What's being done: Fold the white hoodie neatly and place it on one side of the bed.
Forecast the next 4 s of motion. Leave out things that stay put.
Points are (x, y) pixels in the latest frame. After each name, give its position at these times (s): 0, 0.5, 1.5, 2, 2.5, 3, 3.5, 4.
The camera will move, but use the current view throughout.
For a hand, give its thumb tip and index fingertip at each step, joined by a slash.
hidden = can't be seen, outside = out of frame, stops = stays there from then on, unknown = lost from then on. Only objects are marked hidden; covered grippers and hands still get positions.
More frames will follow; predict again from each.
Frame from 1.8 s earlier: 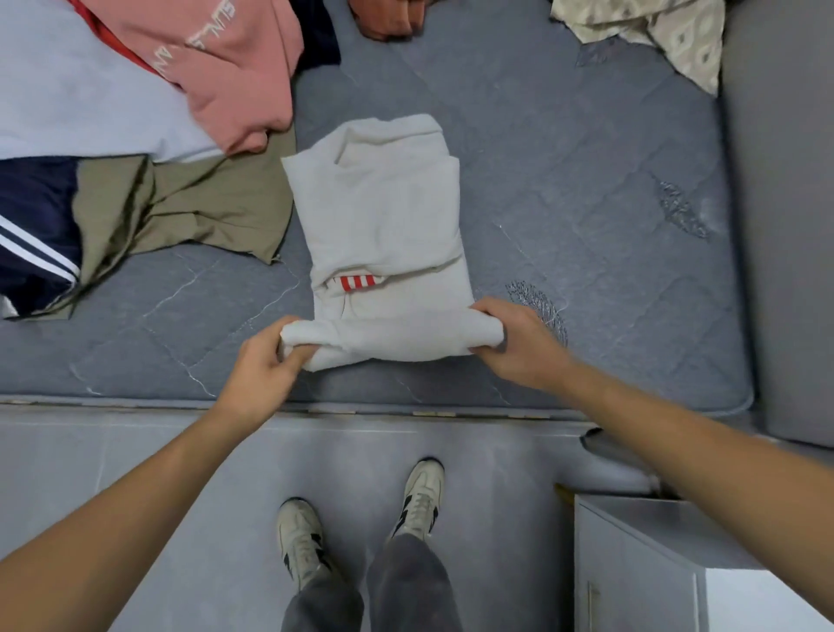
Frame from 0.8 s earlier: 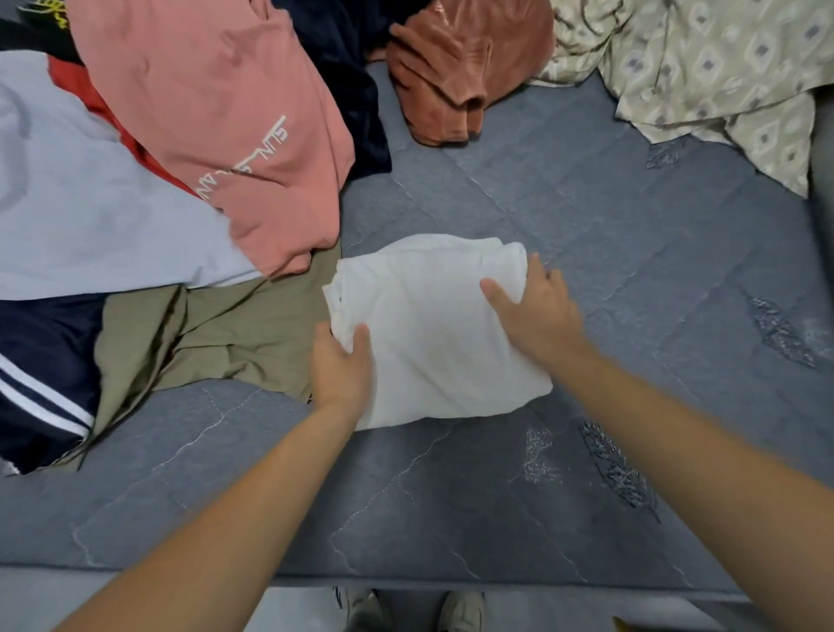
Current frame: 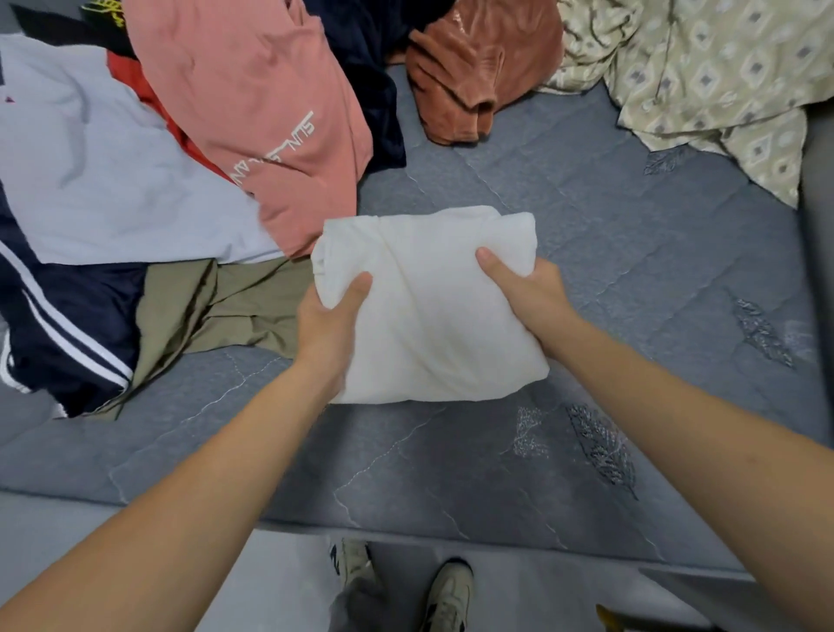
white hoodie: (427, 308) outside outside outside outside outside outside outside
left hand: (367, 276)/(357, 271) outside outside outside outside outside outside outside
right hand: (479, 254)/(490, 261) (8, 215)/(91, 205) outside outside outside outside outside outside

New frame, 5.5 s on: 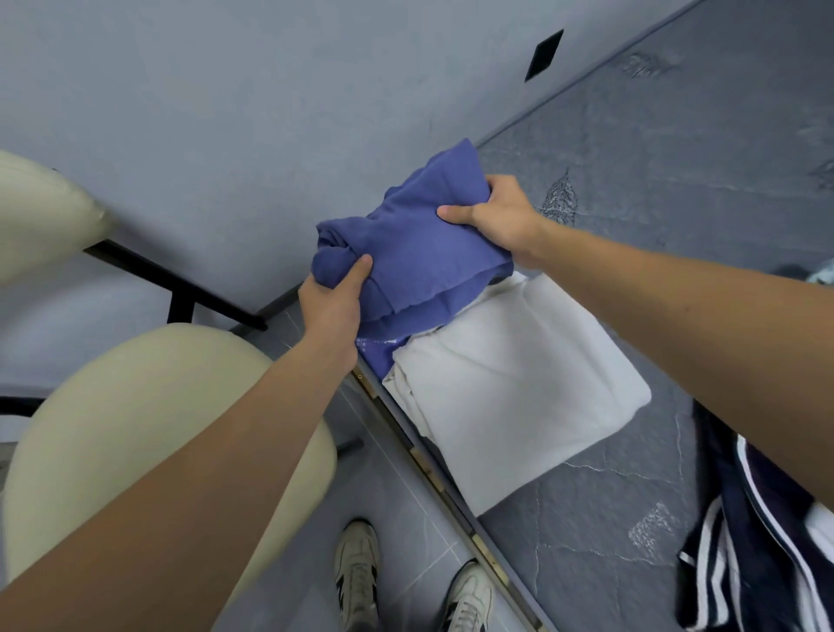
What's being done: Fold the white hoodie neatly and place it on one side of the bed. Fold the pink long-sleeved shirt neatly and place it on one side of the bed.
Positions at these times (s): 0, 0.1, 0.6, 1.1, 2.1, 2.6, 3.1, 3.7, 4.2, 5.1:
white hoodie: (515, 384) (515, 384) (515, 384) (527, 468) (471, 312) stops
folded blue-purple garment: (414, 250) (423, 258) (514, 384) (506, 377) (414, 268) stops
left hand: (369, 257)/(352, 260) (379, 267)/(359, 269) (475, 423)/(433, 429) (481, 396)/(431, 384) (376, 323)/(304, 324) (734, 487)/(690, 392) outside outside outside outside
right hand: (438, 214)/(448, 202) (454, 222)/(463, 206) (550, 356)/(579, 310) (545, 353)/(546, 331) (509, 238)/(522, 232) (809, 473)/outside outside outside outside outside

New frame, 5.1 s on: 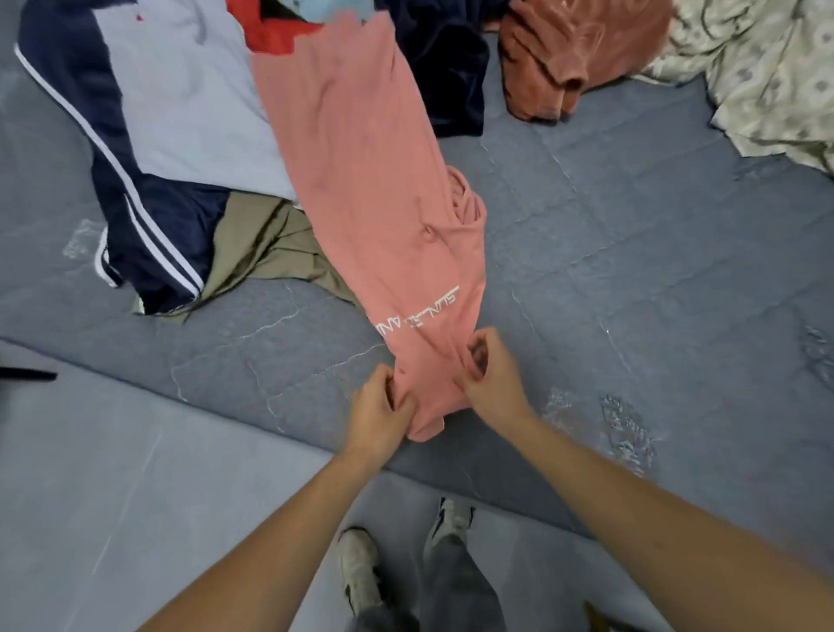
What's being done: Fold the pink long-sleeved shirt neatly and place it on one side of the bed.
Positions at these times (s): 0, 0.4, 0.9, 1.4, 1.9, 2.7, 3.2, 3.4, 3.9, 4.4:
pink long-sleeved shirt: (384, 215) (400, 263) (418, 251) outside hidden hidden hidden hidden hidden hidden
left hand: (409, 400)/(397, 396) (454, 458)/(416, 425) (396, 412)/(406, 415) unknown
right hand: (462, 380)/(471, 357) (472, 444)/(461, 392) (532, 386)/(529, 375) unknown

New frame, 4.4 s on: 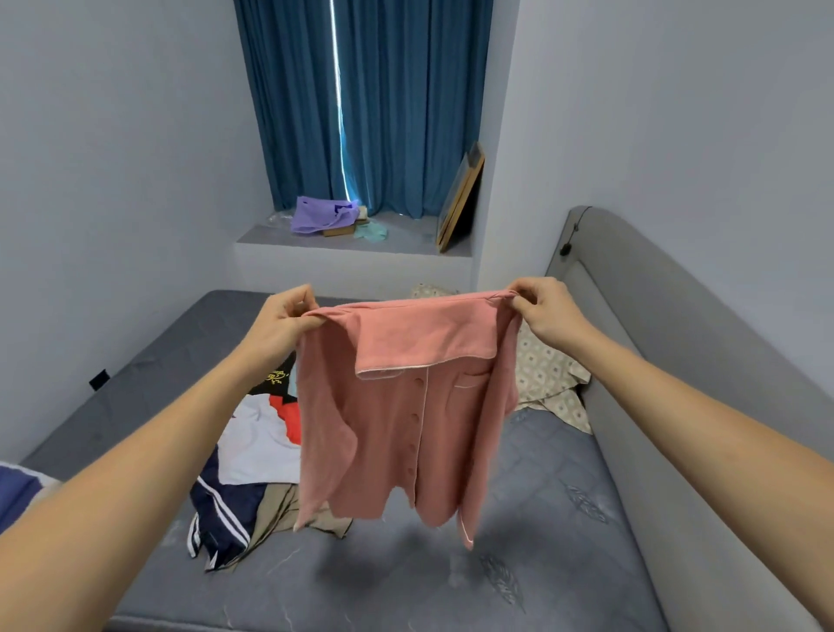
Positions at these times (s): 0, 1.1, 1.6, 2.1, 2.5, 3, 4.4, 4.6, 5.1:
pink long-sleeved shirt: (407, 410) (419, 509) (416, 529) (420, 539) (417, 536) (417, 535) (435, 523) (434, 523) (429, 538)
left hand: (322, 319)/(309, 324) (385, 393)/(386, 395) (392, 426)/(391, 427) (451, 434)/(449, 422) (468, 433)/(466, 433) (486, 448)/(481, 445) (527, 449)/(527, 449) (525, 445)/(525, 446) (466, 440)/(468, 433)
right hand: (511, 300)/(503, 308) (485, 386)/(480, 391) (456, 423)/(455, 425) (471, 445)/(469, 447) (476, 439)/(477, 444) (502, 456)/(505, 460) (588, 468)/(578, 469) (585, 468)/(575, 467) (499, 448)/(495, 438)

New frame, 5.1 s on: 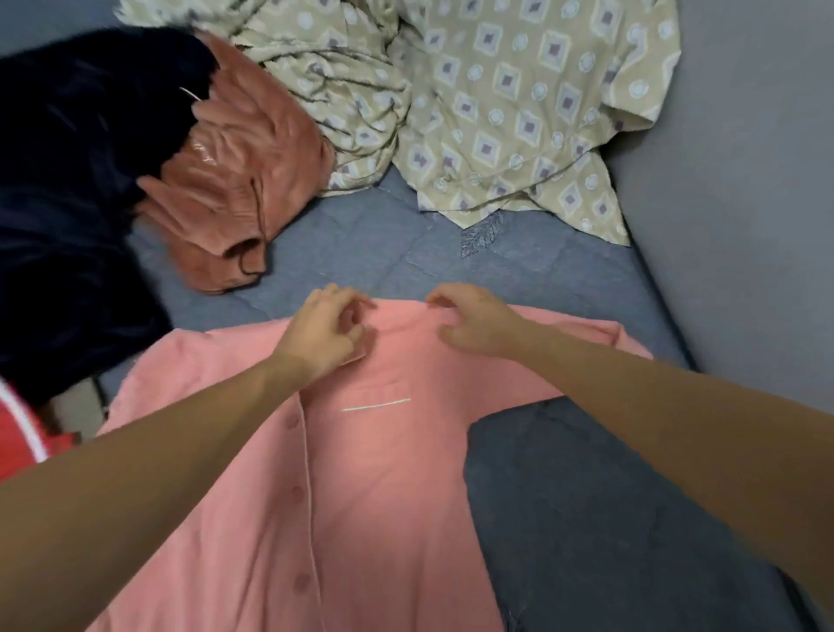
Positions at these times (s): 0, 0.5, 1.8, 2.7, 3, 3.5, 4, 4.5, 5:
pink long-sleeved shirt: (332, 482) (332, 482) (335, 518) (284, 507) (254, 501) (210, 487) (191, 478) (218, 469) (296, 480)
left hand: (363, 331)/(367, 310) (103, 448)/(96, 411) (97, 513)/(99, 509) outside outside outside outside outside outside
right hand: (445, 332)/(432, 305) (149, 409)/(135, 369) (74, 472)/(66, 479) outside outside outside outside outside outside

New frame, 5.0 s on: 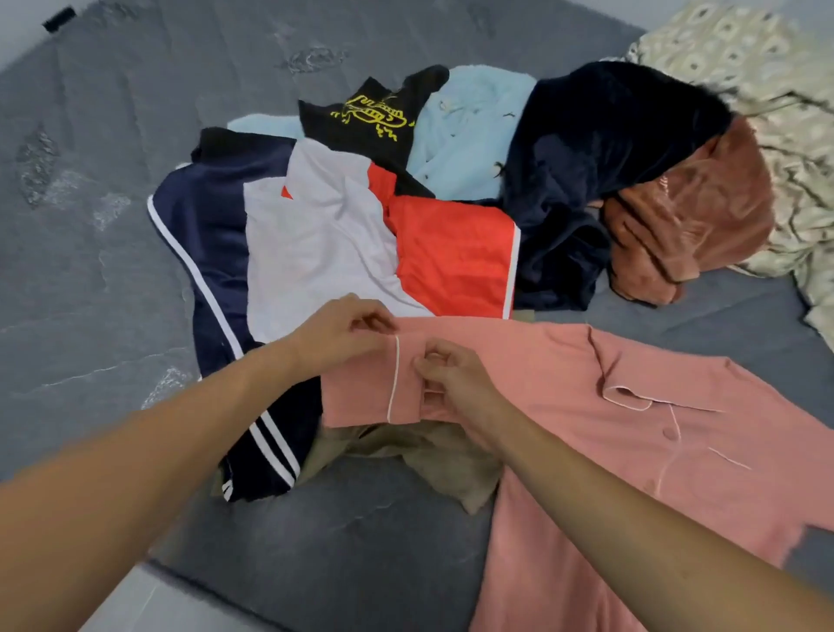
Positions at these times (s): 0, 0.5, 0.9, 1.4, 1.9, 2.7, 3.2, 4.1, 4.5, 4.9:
pink long-sleeved shirt: (639, 476) (679, 537) (707, 525) (764, 524) (760, 531) (788, 479) (805, 482) (775, 475) (826, 498) (805, 489)
left hand: (387, 342)/(393, 335) (584, 395)/(568, 393) (788, 430)/(764, 427) outside outside outside outside outside outside outside
right hand: (413, 364)/(405, 359) (721, 423)/(733, 425) outside outside outside outside outside outside outside outside

